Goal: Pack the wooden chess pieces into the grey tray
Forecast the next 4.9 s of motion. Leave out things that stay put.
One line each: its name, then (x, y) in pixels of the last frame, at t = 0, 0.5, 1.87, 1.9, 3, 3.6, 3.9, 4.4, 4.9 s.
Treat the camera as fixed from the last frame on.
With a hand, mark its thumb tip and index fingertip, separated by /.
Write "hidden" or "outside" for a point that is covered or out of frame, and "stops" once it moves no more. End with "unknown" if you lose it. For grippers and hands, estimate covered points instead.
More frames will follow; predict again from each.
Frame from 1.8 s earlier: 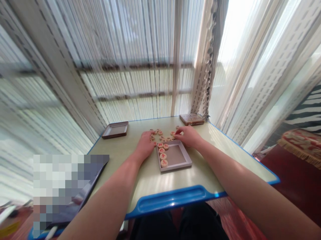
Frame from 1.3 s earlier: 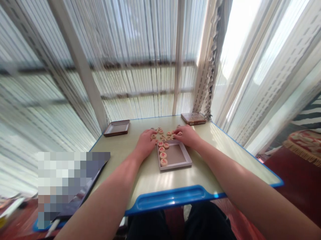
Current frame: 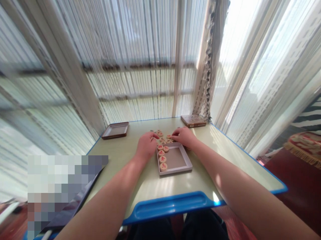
round wooden chess piece: hidden (172, 137) (166, 145) stops
left hand: (153, 141)/(159, 139) (153, 140)/(159, 139) (150, 139)/(155, 138) (150, 138)/(155, 138) (152, 139)/(156, 140) (144, 143)/(150, 139) (149, 143)/(157, 142) (150, 142)/(156, 142) (151, 141)/(148, 135)
right hand: (172, 137)/(172, 136) (172, 136)/(172, 134) (165, 150)/(165, 147) (165, 150)/(165, 146) (167, 150)/(166, 144) (169, 150)/(166, 141) (171, 150)/(167, 142) (187, 128)/(184, 130) (179, 136)/(181, 136)

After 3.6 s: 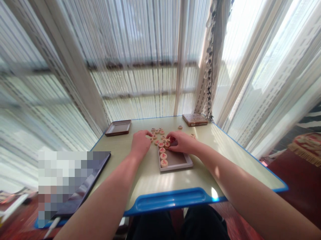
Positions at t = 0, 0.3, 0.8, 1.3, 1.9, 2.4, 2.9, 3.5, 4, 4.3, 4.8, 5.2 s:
round wooden chess piece: hidden hidden hidden hidden hidden hidden hidden (178, 134) (179, 132) (175, 153) (173, 153) (169, 153)
left hand: (145, 140)/(152, 136) (150, 141)/(158, 139) (152, 140)/(157, 139) (152, 138)/(150, 133) (150, 138)/(152, 134) (152, 139)/(157, 138) (150, 140)/(157, 139) (153, 140)/(158, 139) (153, 135)/(157, 132) (151, 135)/(153, 132) (155, 138)/(157, 139) (154, 137)/(155, 138)
right hand: (170, 148)/(167, 139) (171, 148)/(168, 140) (188, 126)/(185, 128) (180, 134)/(182, 134) (178, 134)/(179, 133) (179, 134)/(177, 133) (178, 133)/(177, 132) (176, 135)/(176, 133) (177, 134)/(177, 132) (176, 155)/(175, 152) (175, 154)/(176, 152) (173, 151)/(175, 150)

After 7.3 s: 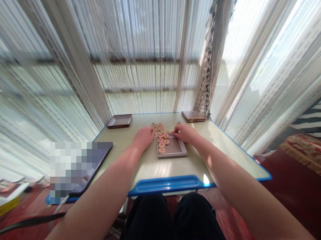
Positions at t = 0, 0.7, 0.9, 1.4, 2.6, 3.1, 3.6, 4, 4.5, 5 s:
round wooden chess piece: hidden hidden (151, 127) (164, 130) (166, 129) (169, 135) (167, 139) stops
left hand: (154, 132)/(154, 132) (156, 134)/(153, 133) (155, 129)/(152, 128) (167, 133)/(164, 129) (166, 131)/(167, 128) (161, 132)/(163, 130) (159, 131)/(162, 131) (160, 132)/(162, 132) (158, 133)/(163, 133) (153, 133)/(158, 131)
right hand: (174, 134)/(175, 134) (173, 132)/(172, 128) (170, 132)/(168, 127) (167, 130)/(165, 133) (167, 133)/(165, 128) (170, 139)/(169, 134) (168, 142)/(167, 137) (168, 141)/(167, 139) (173, 130)/(172, 127) (182, 128)/(182, 127)

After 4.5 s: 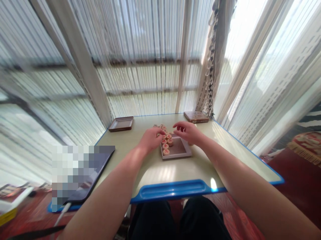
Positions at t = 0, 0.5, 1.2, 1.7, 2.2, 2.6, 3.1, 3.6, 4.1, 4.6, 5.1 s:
round wooden chess piece: hidden (185, 127) (182, 127) (178, 147) (173, 148) (172, 147) stops
left hand: (160, 135)/(165, 135) (155, 135)/(160, 133) (155, 134)/(162, 133) (158, 134)/(164, 134) (160, 135)/(164, 137) (161, 135)/(165, 136) (161, 135)/(165, 137) (153, 136)/(163, 133) stops
right hand: (176, 131)/(174, 128) (185, 129)/(185, 127) (181, 130)/(181, 127) (181, 148)/(178, 147) (176, 151)/(176, 149) (174, 149)/(172, 148) (174, 149)/(172, 148) (187, 128)/(182, 126) (182, 130)/(183, 130) stops

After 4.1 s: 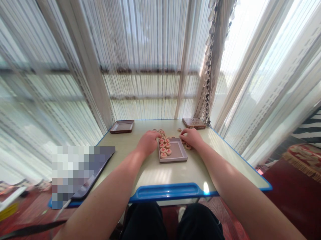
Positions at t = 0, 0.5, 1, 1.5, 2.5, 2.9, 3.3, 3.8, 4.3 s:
round wooden chess piece: (181, 135) (180, 135) (180, 134) (172, 136) (168, 142) (169, 147) stops
left hand: (154, 139)/(162, 138) (153, 139)/(162, 139) (154, 139)/(162, 139) (155, 138)/(162, 138) (166, 144)/(169, 142) (162, 141)/(166, 140) (159, 138)/(163, 137) (159, 138)/(163, 139) (163, 149)/(164, 150)
right hand: (180, 136)/(181, 135) (179, 136)/(180, 135) (180, 136)/(180, 135) (174, 138)/(172, 134) (170, 147)/(169, 143) (171, 153)/(169, 149) stops

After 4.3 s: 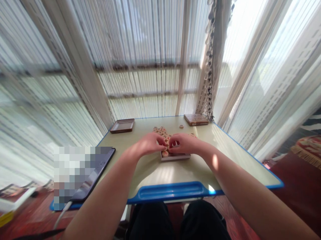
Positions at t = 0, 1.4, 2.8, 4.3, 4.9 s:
round wooden chess piece: hidden hidden hidden (180, 137) (177, 151)
left hand: (165, 148)/(166, 148) (156, 133)/(157, 133) (169, 122)/(168, 120) (170, 112)/(170, 114) (161, 128)/(160, 130)
right hand: (171, 151)/(171, 149) (174, 134)/(174, 133) (177, 127)/(175, 126) (181, 138)/(181, 136) (178, 154)/(176, 150)

